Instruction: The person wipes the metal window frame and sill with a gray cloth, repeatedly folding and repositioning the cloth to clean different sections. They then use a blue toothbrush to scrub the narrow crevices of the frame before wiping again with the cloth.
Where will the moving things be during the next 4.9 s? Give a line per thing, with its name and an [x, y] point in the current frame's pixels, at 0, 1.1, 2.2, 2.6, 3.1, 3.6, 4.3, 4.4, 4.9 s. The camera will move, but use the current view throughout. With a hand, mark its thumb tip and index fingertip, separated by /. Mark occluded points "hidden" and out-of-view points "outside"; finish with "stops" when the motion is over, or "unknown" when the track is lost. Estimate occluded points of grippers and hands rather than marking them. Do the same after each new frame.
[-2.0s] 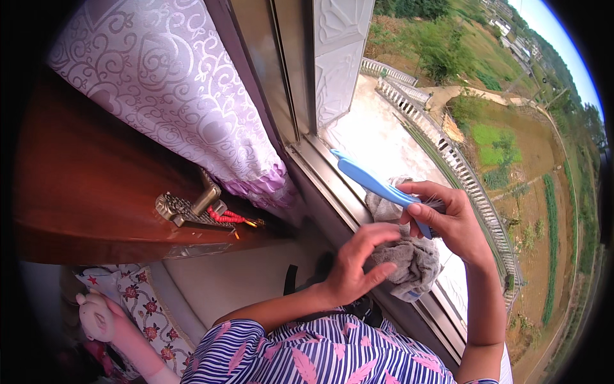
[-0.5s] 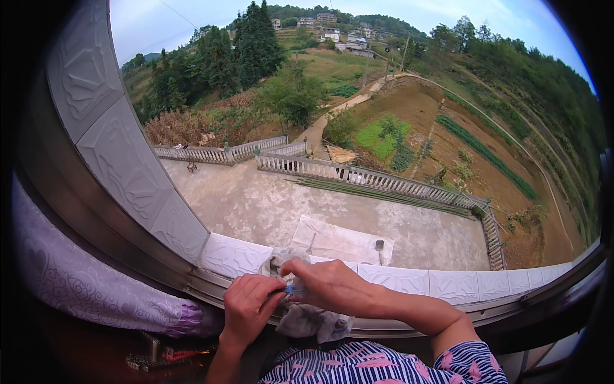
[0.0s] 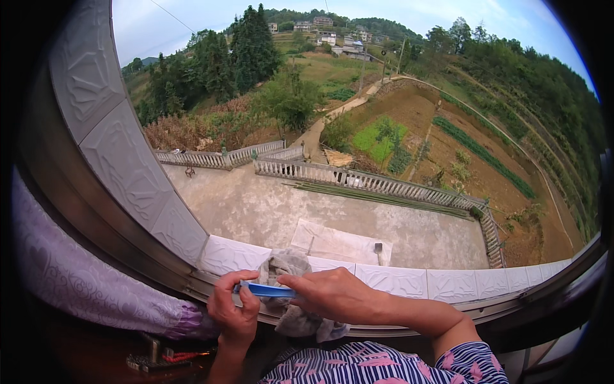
blue cleaning brush: [286, 292] [260, 305] [234, 307] [232, 303] [231, 302] [272, 236] [233, 306] [232, 305] [233, 299]
left hand: [240, 285]/[236, 277] [238, 296]/[236, 295] [294, 324]/[288, 305] [292, 321]/[289, 313] [258, 327]/[257, 323] [231, 320]/[231, 315] [287, 322]/[284, 314] [286, 323]/[284, 314] [217, 313]/[218, 310]
right hand: [298, 305]/[287, 284] [296, 324]/[257, 295] [218, 305]/[218, 300] [232, 309]/[211, 290] [235, 308]/[213, 287] [254, 248]/[246, 236] [225, 305]/[208, 292] [226, 306]/[209, 292] [238, 306]/[210, 289]

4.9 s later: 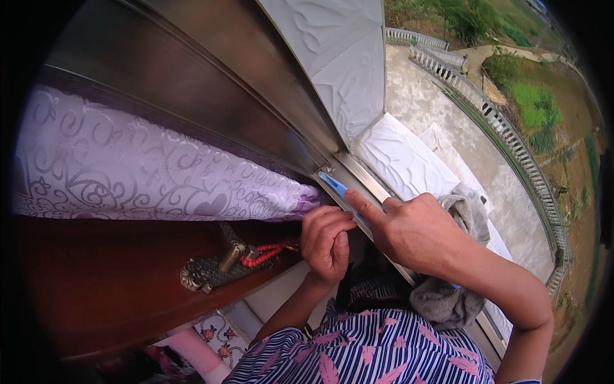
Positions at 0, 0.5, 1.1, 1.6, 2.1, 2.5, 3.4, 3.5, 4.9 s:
blue cleaning brush: [381, 222] [399, 209] [390, 214] [395, 217] [382, 218] [405, 214] [394, 230] [391, 229] [386, 212]
left hand: [347, 229]/[350, 222] [320, 196]/[319, 167] [319, 198]/[316, 171] [320, 200]/[316, 171] [321, 197]/[318, 168] [335, 204]/[328, 162] [331, 192]/[322, 173] [332, 191]/[323, 172] [318, 192]/[319, 169]
right hand: [380, 233]/[356, 191] [395, 214]/[374, 183] [374, 210]/[361, 185] [391, 220]/[367, 193] [381, 223]/[358, 185] [403, 229]/[382, 181] [390, 230]/[377, 193] [385, 226]/[368, 185] [377, 207]/[358, 188]

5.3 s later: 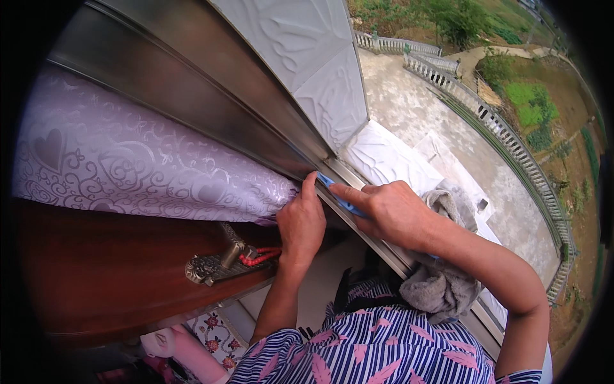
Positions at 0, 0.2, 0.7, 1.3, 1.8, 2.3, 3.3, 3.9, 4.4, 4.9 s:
blue cleaning brush: [368, 214] [393, 207] [409, 203] [388, 188] [401, 180] [389, 183] [413, 186] [397, 189] [406, 204] [472, 154]
left hand: [314, 196]/[313, 173] [329, 201]/[325, 170] [321, 194]/[322, 173] [324, 192]/[319, 172] [324, 192]/[321, 172] [326, 194]/[327, 179] [328, 194]/[329, 178] [327, 192]/[327, 175] [332, 191]/[337, 173] [381, 185]/[379, 166]
right hand: [365, 219]/[341, 186] [388, 219]/[365, 180] [400, 210]/[383, 177] [375, 192]/[360, 168] [372, 177]/[363, 164] [368, 179]/[360, 164] [385, 185]/[374, 169] [382, 189]/[366, 164] [394, 201]/[380, 179] [441, 125]/[436, 102]

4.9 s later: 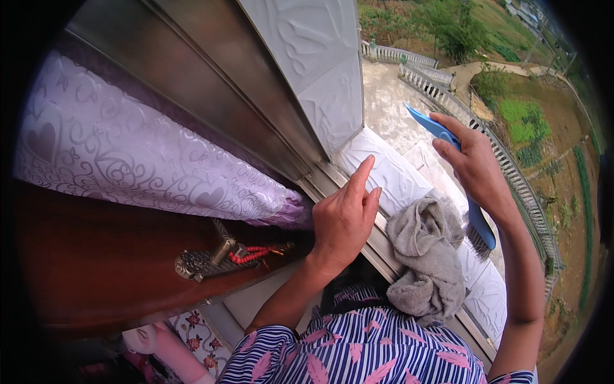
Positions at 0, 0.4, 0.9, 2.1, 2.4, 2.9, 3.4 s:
blue cleaning brush: [463, 168] [385, 221] [301, 237] [274, 270] [309, 263] [317, 251] [306, 252]
gray cloth: [426, 257] [426, 257] [432, 269] [408, 237] [401, 231] stops
left hand: [373, 193]/[372, 174] [344, 205]/[365, 186] [328, 244]/[322, 247] [299, 274]/[306, 251] [327, 261]/[329, 246] [336, 251]/[336, 236] [325, 252]/[324, 238]
right hand: [436, 139]/[432, 117] [372, 223]/[360, 174] [429, 205]/[436, 204] [350, 175]/[355, 178] [334, 173]/[339, 175] [348, 185]/[352, 183] [338, 186]/[337, 177]

